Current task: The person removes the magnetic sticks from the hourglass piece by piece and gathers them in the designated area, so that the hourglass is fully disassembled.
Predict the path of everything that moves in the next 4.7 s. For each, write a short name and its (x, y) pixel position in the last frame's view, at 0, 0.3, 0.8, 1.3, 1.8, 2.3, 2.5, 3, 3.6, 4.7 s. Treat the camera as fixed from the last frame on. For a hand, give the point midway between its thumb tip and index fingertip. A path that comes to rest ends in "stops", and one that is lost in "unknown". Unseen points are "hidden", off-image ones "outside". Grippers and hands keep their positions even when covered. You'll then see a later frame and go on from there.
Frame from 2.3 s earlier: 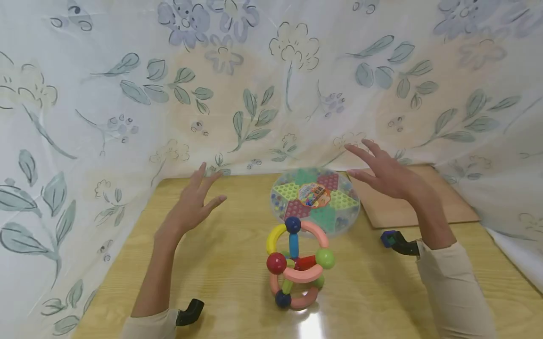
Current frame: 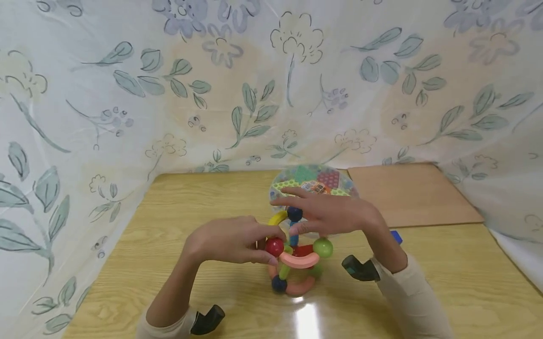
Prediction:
left hand: (281, 260) (278, 259) (277, 253) (272, 260) (270, 262) (269, 260) (268, 262) (271, 263) (272, 267) (271, 259)
right hand: (281, 219) (279, 208) (280, 209) stops

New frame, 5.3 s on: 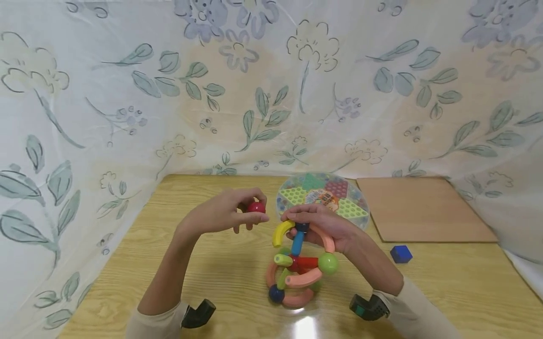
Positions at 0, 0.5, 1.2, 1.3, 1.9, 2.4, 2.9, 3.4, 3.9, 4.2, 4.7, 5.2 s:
red magnetic ball: (256, 209) (214, 187) (190, 180) (189, 181) (194, 172) stops
left hand: (266, 217) (222, 187) (187, 178) (186, 179) (181, 175) (183, 174) (183, 179) (217, 171) (275, 209) (283, 230) stops

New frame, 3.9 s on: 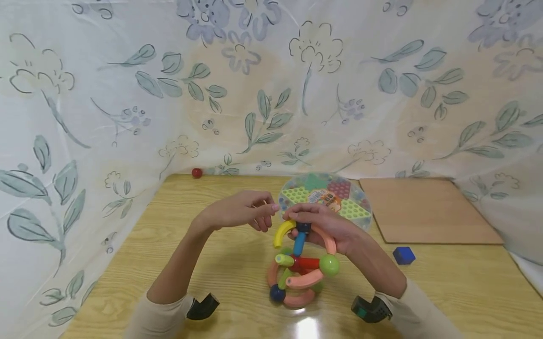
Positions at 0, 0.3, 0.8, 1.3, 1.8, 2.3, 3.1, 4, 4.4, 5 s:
yellow curved magnetic stick: (282, 229) (282, 229) (280, 232) (278, 233) (267, 225) (217, 193) (182, 197) stops
left hand: (278, 212) (286, 234) (285, 235) (285, 232) (272, 225) (219, 195) (183, 201) (179, 199) (199, 180) (290, 276)

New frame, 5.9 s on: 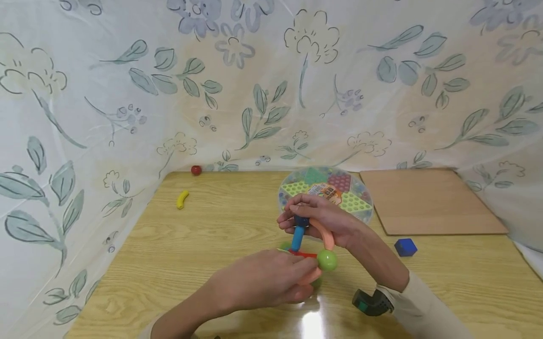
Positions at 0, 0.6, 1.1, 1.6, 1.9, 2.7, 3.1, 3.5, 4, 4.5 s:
pink curved magnetic stick: (309, 277) (306, 277) (304, 281) (296, 244) (277, 219) (205, 174) (194, 192) (192, 197) (188, 199) hidden
left hand: (311, 288) (313, 286) (303, 290) (288, 251) (273, 223) (204, 179) (187, 197) (190, 200) (186, 199) (217, 198)

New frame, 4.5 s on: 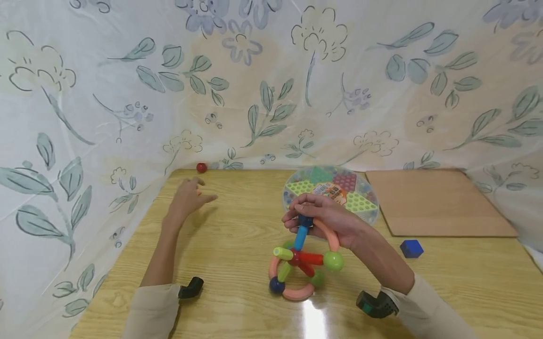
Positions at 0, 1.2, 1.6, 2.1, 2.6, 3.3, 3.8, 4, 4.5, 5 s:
magnetic stick hourglass structure: (301, 258) (306, 259) (302, 256) (304, 245) (307, 251) (306, 257) (301, 261) stops
left hand: (222, 195) (322, 268) (322, 265) (315, 254) (321, 258) (321, 258) (292, 223) (297, 211) (315, 225) (314, 226)
right hand: (296, 208) (301, 194) (310, 228) (315, 212) (312, 212) (308, 214) (306, 216) (307, 217) (309, 225) (308, 223)

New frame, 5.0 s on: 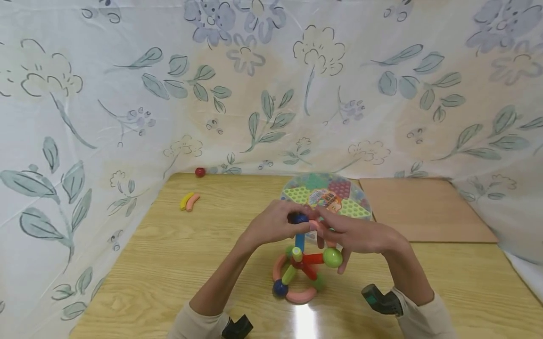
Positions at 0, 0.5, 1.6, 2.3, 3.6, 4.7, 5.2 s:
dark blue magnetic ball: (300, 219) (300, 219) (295, 217) (263, 187) (209, 171) stops
left hand: (315, 227) (317, 225) (310, 221) (271, 187) (210, 171) (207, 173) (207, 163)

